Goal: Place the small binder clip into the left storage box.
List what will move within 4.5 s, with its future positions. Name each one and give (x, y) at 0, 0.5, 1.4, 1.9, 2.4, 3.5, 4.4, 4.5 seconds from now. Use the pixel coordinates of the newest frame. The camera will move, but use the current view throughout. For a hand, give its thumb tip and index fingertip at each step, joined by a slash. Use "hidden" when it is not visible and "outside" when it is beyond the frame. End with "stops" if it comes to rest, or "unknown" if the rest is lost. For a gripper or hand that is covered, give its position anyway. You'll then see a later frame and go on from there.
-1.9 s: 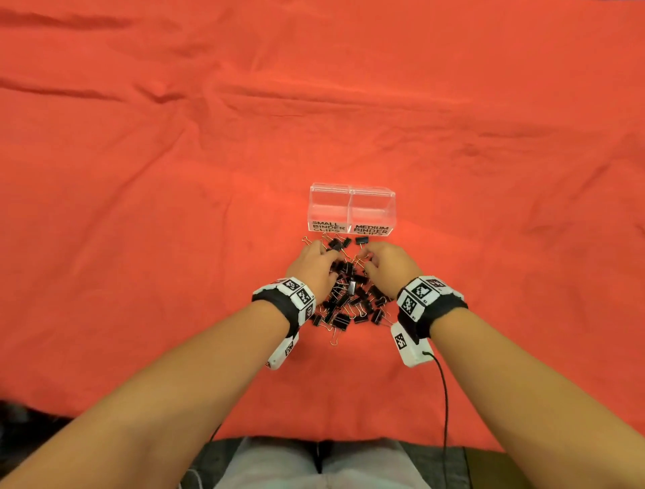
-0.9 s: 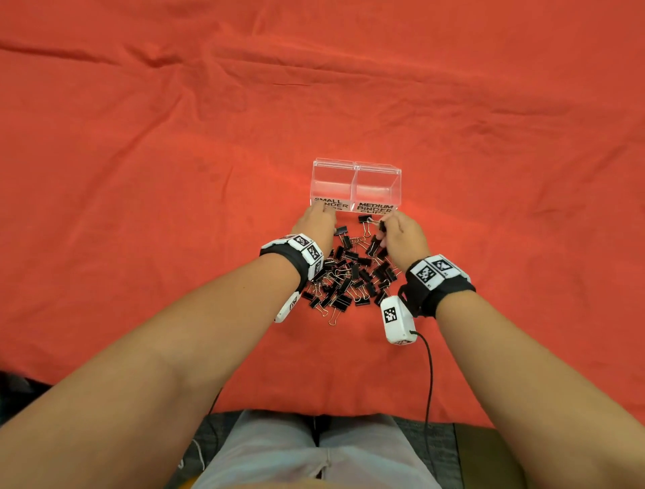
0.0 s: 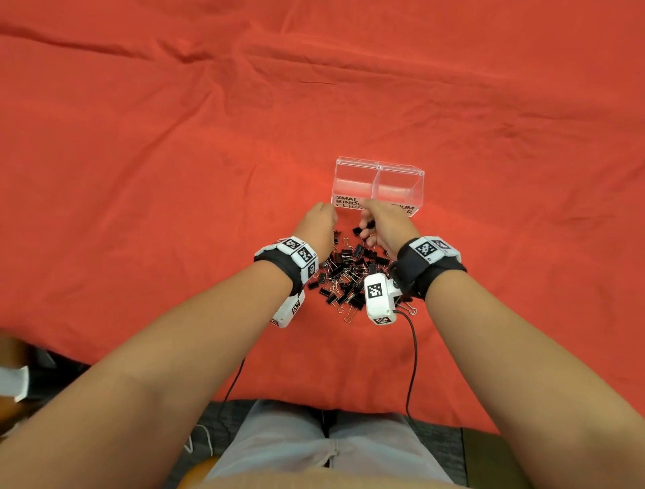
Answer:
small black binder clip: hidden (332, 240) (354, 192) (354, 192) hidden hidden hidden hidden
small black binder clip: hidden hidden hidden (348, 245) (357, 232) (355, 187) hidden hidden
small black binder clip: hidden hidden hidden hidden hidden (325, 244) (356, 179) hidden
left hand: (323, 225)/(333, 221) (322, 231)/(323, 227) (324, 240)/(338, 229) (323, 240)/(330, 233) (351, 181)/(355, 176) (309, 250)/(310, 244) (317, 255)/(321, 247) (318, 254)/(326, 246)
right hand: (360, 202)/(359, 216) (343, 234)/(342, 230) (354, 239)/(346, 240) (347, 252)/(348, 250) (365, 239)/(360, 229) (327, 247)/(321, 235) (360, 168)/(361, 166) (363, 172)/(359, 166)

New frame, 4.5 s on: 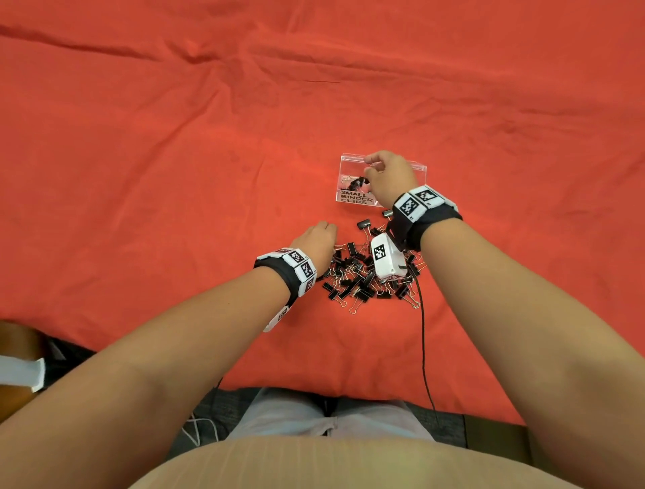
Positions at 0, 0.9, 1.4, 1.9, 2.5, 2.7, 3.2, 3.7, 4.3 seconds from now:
medium black binder clip: hidden (350, 250) (350, 250) (350, 250) (350, 250) (350, 250) (339, 255) (344, 232) (344, 232)
small black binder clip: hidden hidden hidden hidden hidden hidden hidden (367, 251) (373, 172)
left hand: (323, 248)/(331, 241) (355, 175)/(357, 170) (344, 257)/(338, 249) (341, 258)/(339, 249) (333, 216)/(338, 210) (312, 218)/(325, 226) (339, 259)/(329, 256) (323, 262)/(329, 252) (326, 265)/(325, 258)
right hand: (367, 168)/(363, 163) (359, 259)/(365, 247) (374, 248)/(373, 251) (369, 249)/(375, 259) (396, 239)/(387, 229) (356, 249)/(356, 249) (360, 252)/(358, 253) (363, 254)/(369, 245) (371, 176)/(377, 171)

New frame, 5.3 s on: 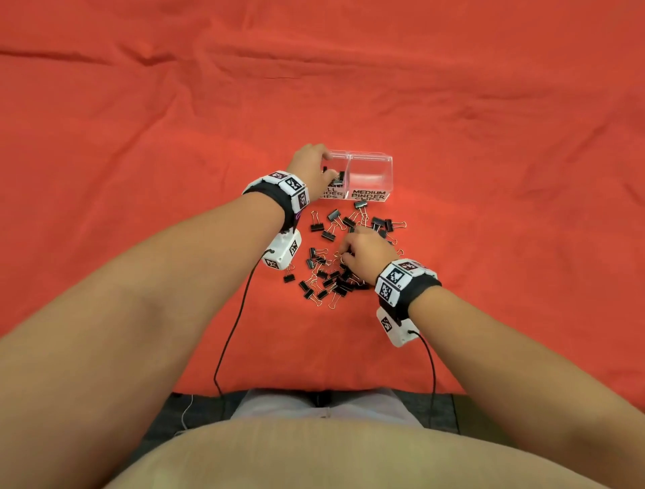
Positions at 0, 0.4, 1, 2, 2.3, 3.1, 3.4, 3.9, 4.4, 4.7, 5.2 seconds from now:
left hand: (333, 169)/(328, 158) (285, 250)/(293, 244) (285, 248)/(291, 243) (301, 242)/(300, 244) (309, 197)/(312, 203) (323, 209)/(328, 202) (313, 292)/(307, 279) (312, 285)/(307, 276) (309, 281)/(307, 264) (310, 274)/(311, 266) (307, 282)/(309, 272)
right hand: (346, 252)/(342, 251) (312, 267)/(313, 257) (342, 233)/(333, 226) (334, 177)/(344, 177) (329, 171)/(335, 162) (338, 267)/(336, 263) (332, 269)/(327, 260) (334, 242)/(335, 249) (338, 253)/(337, 262) (330, 278)/(329, 268) (347, 214)/(348, 225)

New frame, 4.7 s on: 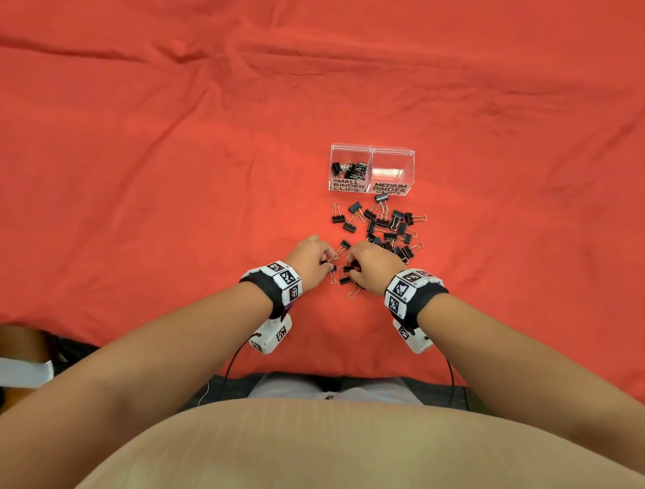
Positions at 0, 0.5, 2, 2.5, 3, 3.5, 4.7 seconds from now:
small black binder clip: (333, 269) (329, 268) (346, 161) hidden hidden hidden hidden
left hand: (331, 263)/(332, 256) (328, 271)/(330, 262) (342, 163)/(345, 156) (348, 266)/(342, 257) (351, 257)/(350, 245) (360, 257)/(353, 249) (339, 253)/(343, 246)
right hand: (350, 268)/(350, 259) (369, 206)/(369, 216) (379, 232)/(368, 234) (369, 255)/(368, 248) (379, 250)/(375, 247) (380, 251)/(384, 252) (363, 155)/(360, 142)

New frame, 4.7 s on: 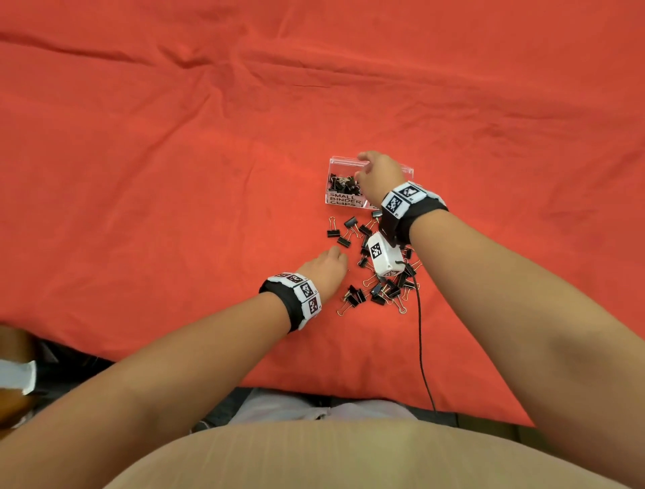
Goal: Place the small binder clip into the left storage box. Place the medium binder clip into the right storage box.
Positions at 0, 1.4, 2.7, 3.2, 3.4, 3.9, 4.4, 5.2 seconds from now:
small black binder clip: hidden hidden hidden (336, 276) (334, 276) (328, 251) (346, 171) hidden
left hand: (332, 268)/(336, 262) (351, 261)/(359, 251) (352, 283)/(346, 276) (329, 280)/(344, 269) (328, 278)/(338, 270) (337, 254)/(332, 252) (349, 172)/(350, 171) (357, 270)/(362, 258)
right hand: (360, 171)/(358, 157) (400, 257)/(399, 263) (373, 278)/(371, 275) (404, 295)/(400, 291) (390, 289)/(390, 285) (377, 278)/(386, 275) (387, 270)/(391, 274) (383, 284)/(386, 282)

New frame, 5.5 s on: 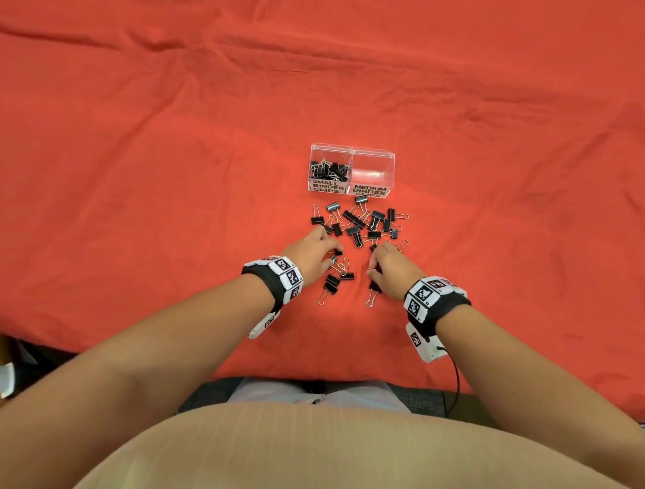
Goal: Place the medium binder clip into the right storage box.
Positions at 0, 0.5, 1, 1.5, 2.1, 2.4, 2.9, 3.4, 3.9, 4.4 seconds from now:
small black binder clip: (378, 267) (348, 157) hidden hidden hidden hidden hidden hidden hidden hidden
medium black binder clip: hidden (397, 252) (397, 252) (396, 252) (372, 255) (381, 256) (397, 257) stops
left hand: (330, 259)/(340, 247) (312, 253)/(322, 245) (344, 256)/(351, 248) (351, 262)/(359, 241) (343, 247)/(346, 244) (330, 238)/(338, 237) (348, 260)/(355, 256) (350, 236)/(361, 223) (328, 228)/(331, 223) (332, 252)/(324, 230)
right hand: (369, 271)/(372, 270) (339, 162)/(337, 159) (400, 224)/(394, 227) (395, 261)/(403, 259) (371, 259)/(371, 250) (385, 255)/(379, 253) (389, 238)/(392, 233) (391, 247)/(390, 238) (407, 229)/(400, 223) (388, 214)/(384, 220)

